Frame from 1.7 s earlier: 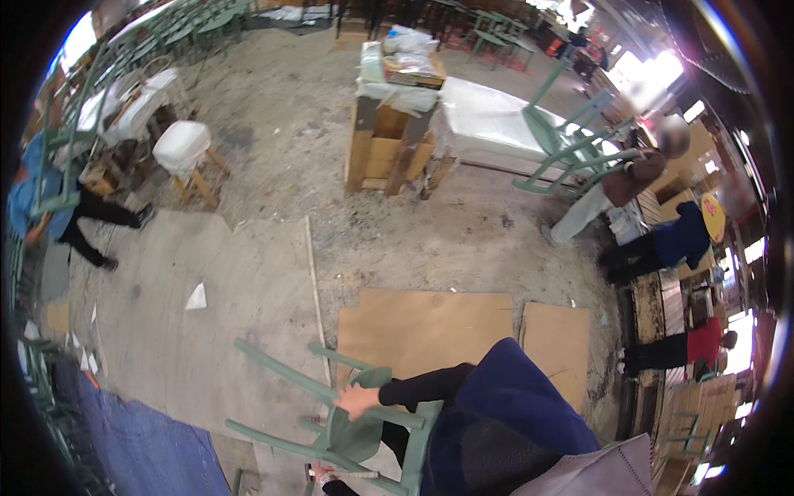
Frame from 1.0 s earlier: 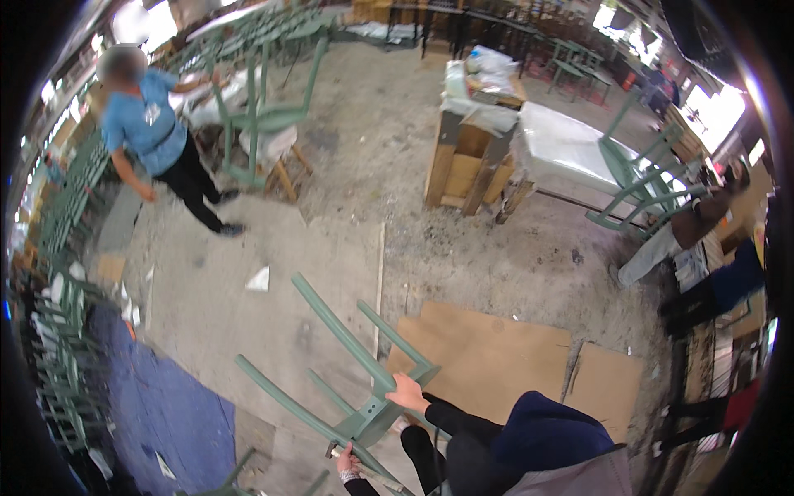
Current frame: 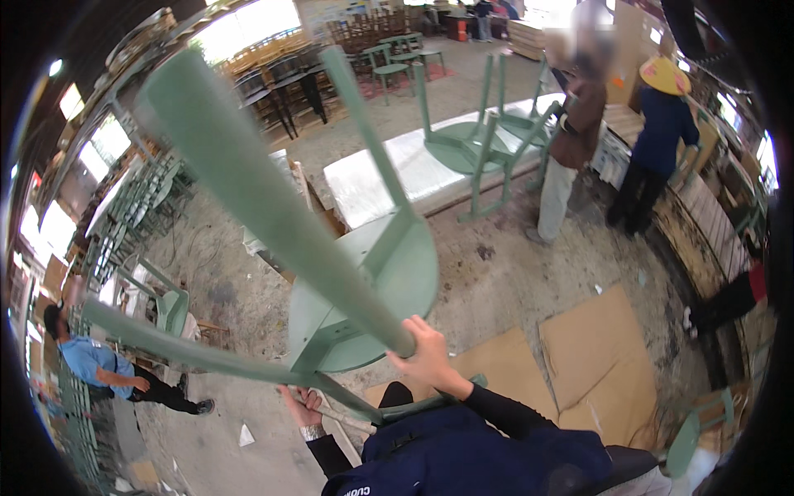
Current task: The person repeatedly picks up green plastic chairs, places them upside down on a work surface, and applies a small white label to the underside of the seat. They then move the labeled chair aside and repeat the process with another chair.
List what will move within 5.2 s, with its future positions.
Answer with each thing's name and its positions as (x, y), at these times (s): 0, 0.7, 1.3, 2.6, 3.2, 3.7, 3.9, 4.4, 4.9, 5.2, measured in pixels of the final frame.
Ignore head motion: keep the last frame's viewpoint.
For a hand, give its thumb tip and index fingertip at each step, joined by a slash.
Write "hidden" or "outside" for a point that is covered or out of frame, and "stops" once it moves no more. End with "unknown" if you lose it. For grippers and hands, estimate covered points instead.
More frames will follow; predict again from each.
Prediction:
green chair: (360, 298) (396, 189) (379, 179) (385, 189) stops
hammer with pale handle: (333, 415) (344, 249) (357, 210) (455, 325) (499, 238) (527, 169) (535, 145) (519, 258) (472, 289) (430, 248)
left hand: (275, 387)/(297, 391) (321, 216)/(328, 226) (342, 185)/(349, 196) (453, 313)/(458, 319) (525, 113)/(525, 116) (517, 112)/(517, 112) (524, 98)/(526, 99) (521, 232)/(518, 239) (472, 280)/(479, 286) (406, 239)/(427, 239)
right hand: (394, 350)/(401, 330) (403, 180)/(411, 170) (412, 150)/(416, 148) (477, 194)/(471, 195) (565, 123)/(565, 119) (559, 102)/(554, 96) (554, 102)/(550, 97) (540, 182)/(540, 182) (489, 233)/(477, 231) (454, 245)/(441, 246)

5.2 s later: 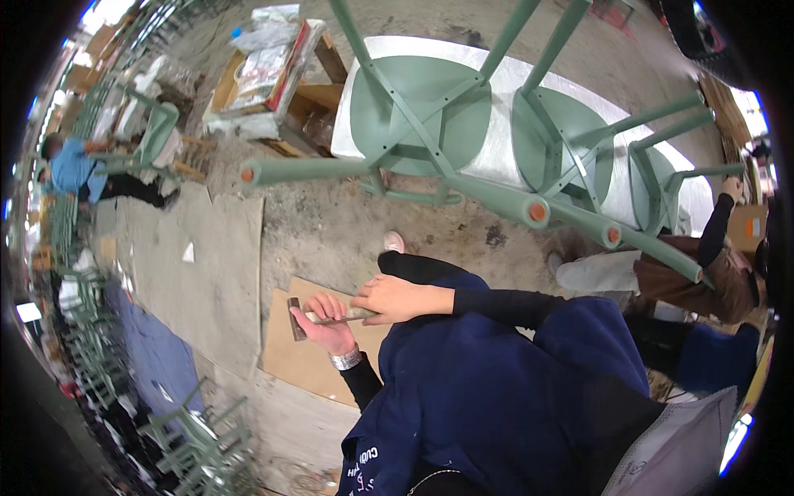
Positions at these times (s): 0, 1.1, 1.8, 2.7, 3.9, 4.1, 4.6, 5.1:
hammer with pale handle: (329, 320) (205, 113) hidden (217, 97) stops
clear plastic bag with red zip strip: (261, 72) (261, 72) (279, 66) (281, 37) (276, 42) (278, 36) stops
left hand: (291, 309)/(321, 321) (243, 102)/(240, 96) (261, 91)/(274, 67) (273, 37)/(274, 37) (274, 52)/(273, 48) (277, 34)/(276, 31) (273, 49)/(277, 31) (280, 37)/(285, 29)
right hand: (369, 328)/(361, 308) (256, 144)/(270, 129) (281, 141)/(296, 131) (288, 155)/(303, 148) (296, 137)/(314, 127) (289, 161)/(306, 149) (230, 214)/(245, 203) (192, 216)/(203, 204)

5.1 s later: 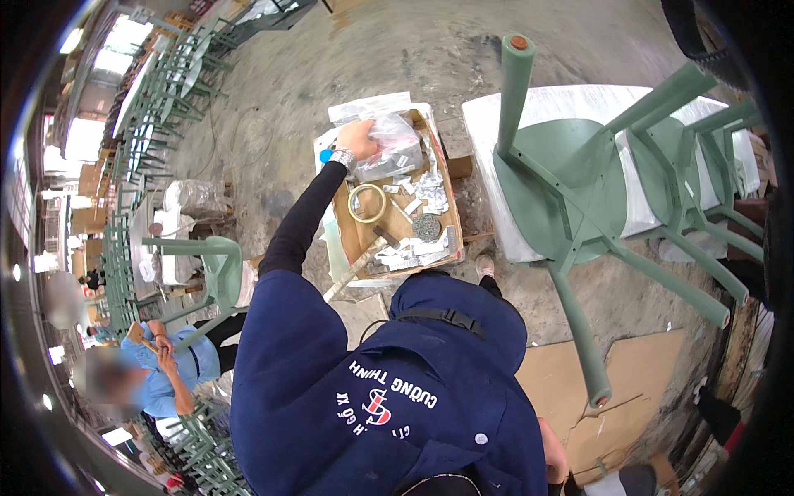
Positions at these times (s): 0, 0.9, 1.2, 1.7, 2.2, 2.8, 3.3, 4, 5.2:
clear plastic bag with red zip strip: (390, 146) (383, 154) (381, 151) (396, 196) (396, 196) (406, 192) (398, 194) (403, 193) (393, 142)
small clear packet with orange contents: hidden hidden hidden (364, 120) (323, 166) hidden hidden hidden hidden
left hand: (375, 144)/(373, 130) (371, 147)/(368, 131) (363, 128)/(366, 124) (345, 130)/(336, 127) (309, 167)/(308, 165) (384, 185)/(388, 176) (373, 129)/(373, 117) (391, 212)/(390, 202) (373, 122)/(372, 119)
right hand: (509, 447)/(505, 429) (494, 446)/(492, 437) (502, 435)/(501, 432) (526, 340)/(535, 331) (528, 283)/(537, 270) (500, 285)/(509, 272) (511, 288)/(522, 276) (462, 242)/(469, 230) (408, 172)/(411, 165)

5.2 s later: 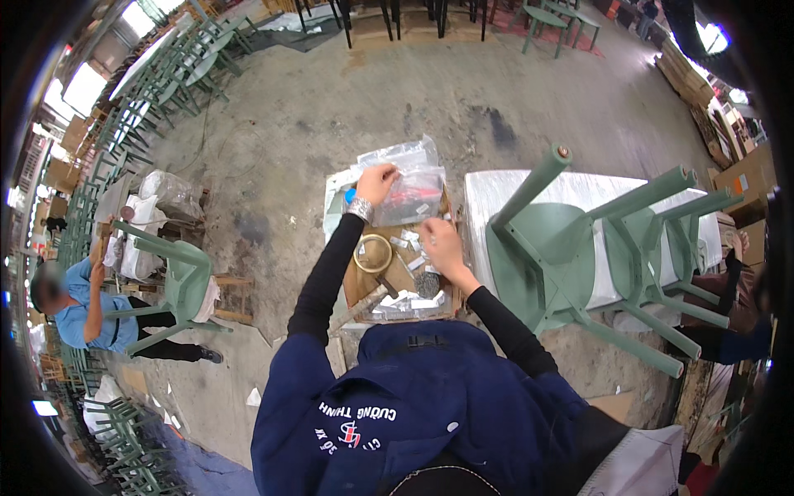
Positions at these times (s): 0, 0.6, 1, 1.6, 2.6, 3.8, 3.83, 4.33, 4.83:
small white label: hidden hidden hidden (441, 291) (444, 300) (402, 266) (402, 265) (404, 275) (409, 276)
left hand: (397, 175)/(395, 172) (401, 246)/(396, 234) (410, 266)/(406, 249) (398, 305)/(393, 294) (439, 311)/(444, 297) (403, 271)/(399, 254) (403, 272)/(399, 255) (407, 279)/(406, 271) (410, 281)/(410, 271)
right hand: (422, 231)/(425, 224) (428, 238)/(435, 227) (433, 252)/(436, 244) (448, 277)/(449, 275) (448, 304)/(452, 297) (443, 268)/(445, 261) (440, 270)/(442, 263) (425, 290)/(427, 285) (426, 282)/(429, 279)

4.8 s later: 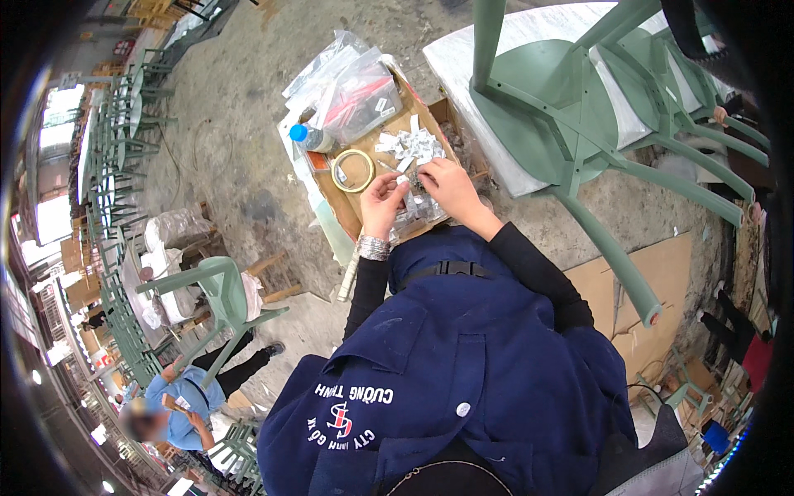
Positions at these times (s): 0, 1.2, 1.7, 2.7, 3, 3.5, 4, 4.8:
small white label: (402, 180) hidden (508, 144) (538, 211) (525, 202) (535, 204) (532, 208) (511, 217)
left hand: (406, 185)/(401, 174) (379, 142)/(380, 141) (520, 125)/(516, 122) (525, 213)/(533, 183) (514, 227)/(520, 219) (526, 213)/(528, 208) (527, 220)/(529, 216) (492, 213)/(492, 211)
right hand: (423, 178)/(425, 174) (405, 182)/(407, 175) (510, 264)/(513, 262) (534, 245)/(536, 243) (521, 229)/(516, 224) (536, 235)/(542, 233) (535, 236)/(541, 236) (530, 222)/(531, 217)

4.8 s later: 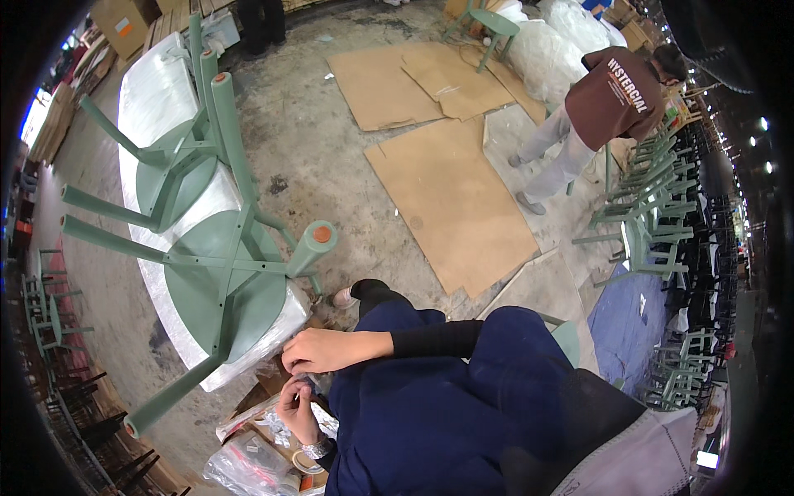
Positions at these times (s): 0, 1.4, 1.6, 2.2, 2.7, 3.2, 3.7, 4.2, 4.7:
hammer with pale handle: (341, 462) (341, 462) (361, 457) (264, 344) (254, 234) (276, 248) (262, 251) (268, 242) (254, 249)
small white label: (301, 378) (337, 462) (328, 483) (239, 407) (232, 278) (246, 256) stops
left hand: (306, 388)/(305, 386) (352, 466)/(347, 472) (344, 485)/(341, 491) (250, 419)/(246, 426) (234, 291)/(229, 291) (248, 266)/(244, 268) stops
right hand: (296, 374)/(294, 368) (341, 442)/(333, 440) (364, 458)/(358, 452) (269, 339)/(263, 327) (268, 232)/(265, 219) (290, 259)/(299, 261) (277, 263)/(288, 259) (285, 258)/(294, 250) (272, 264)/(283, 258)

